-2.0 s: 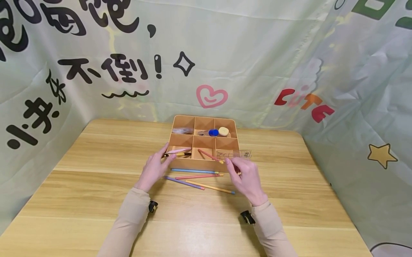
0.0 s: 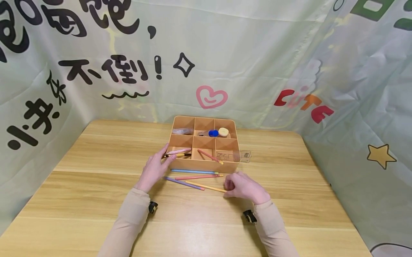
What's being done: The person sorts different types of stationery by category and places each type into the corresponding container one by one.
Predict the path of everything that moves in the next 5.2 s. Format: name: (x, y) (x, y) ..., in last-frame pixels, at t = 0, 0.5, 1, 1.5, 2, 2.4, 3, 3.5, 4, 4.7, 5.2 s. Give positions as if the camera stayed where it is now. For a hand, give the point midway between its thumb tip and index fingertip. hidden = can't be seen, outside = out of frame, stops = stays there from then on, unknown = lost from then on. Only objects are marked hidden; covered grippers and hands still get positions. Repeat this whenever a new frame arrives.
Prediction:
yellow pencil with blue eraser: (210, 187) (210, 187) (210, 187) (211, 184) (210, 181) (209, 177) (208, 170) (210, 160) (210, 153) (214, 150) (219, 152)
right hand: (229, 195) (231, 195) (233, 192) (233, 190) (231, 188) (230, 185) (229, 180) (229, 174) (232, 165) (237, 157) (235, 159)

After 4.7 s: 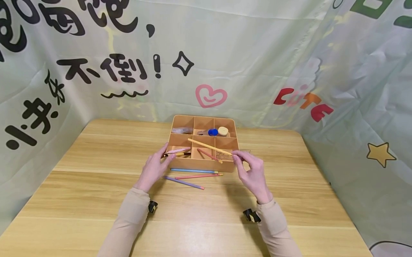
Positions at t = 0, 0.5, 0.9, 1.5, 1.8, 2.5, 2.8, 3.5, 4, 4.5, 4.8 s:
yellow pencil with blue eraser: (214, 148) (218, 151) (218, 155) (213, 158) (212, 158) (211, 157) (210, 157) stops
right hand: (236, 156) (235, 158) (231, 160) (224, 165) (223, 165) (222, 164) (222, 164) (220, 164) (221, 167) (215, 178) (211, 181)

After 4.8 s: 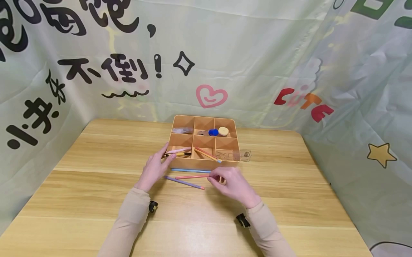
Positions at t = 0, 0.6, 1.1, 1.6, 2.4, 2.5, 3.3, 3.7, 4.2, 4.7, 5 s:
purple pencil with pink eraser: (184, 183) (184, 183) (184, 183) (184, 183) (184, 183) (184, 183) (185, 182) (189, 184) (198, 186) (206, 178) (210, 175)
right hand: (212, 181) (207, 184) (202, 187) (201, 189) (200, 190) (200, 190) (201, 188) (208, 189) (217, 187) (226, 181) (230, 179)

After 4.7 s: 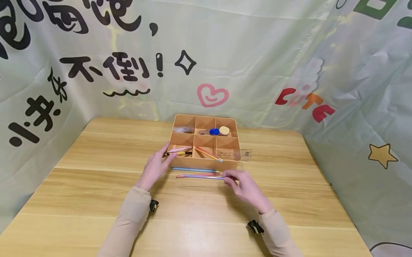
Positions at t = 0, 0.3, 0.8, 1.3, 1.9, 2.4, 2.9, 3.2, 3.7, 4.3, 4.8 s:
purple pencil with pink eraser: (207, 177) (211, 174) (215, 170) (218, 159) (215, 156) (211, 155) (210, 154) stops
right hand: (226, 181) (231, 178) (234, 175) (236, 168) (226, 162) (219, 160) (216, 159) (214, 158) (212, 158) (212, 160) (211, 165)

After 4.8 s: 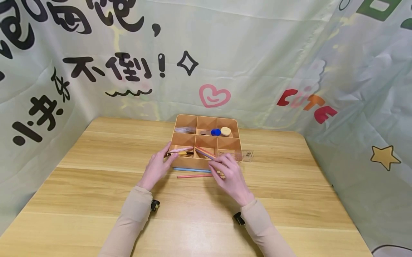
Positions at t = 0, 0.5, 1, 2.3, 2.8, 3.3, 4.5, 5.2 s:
right hand: (212, 166) (213, 171) (215, 179) (221, 181) stops

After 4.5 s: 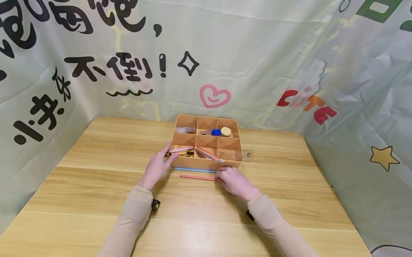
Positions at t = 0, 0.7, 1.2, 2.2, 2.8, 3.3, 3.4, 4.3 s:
red pencil with yellow eraser: (203, 178) (204, 178) (207, 177) (212, 174) (222, 158) (224, 153) (223, 153) (217, 151)
right hand: (220, 181) (222, 181) (225, 180) (235, 178) (242, 166) (237, 159) (235, 159) (225, 155)

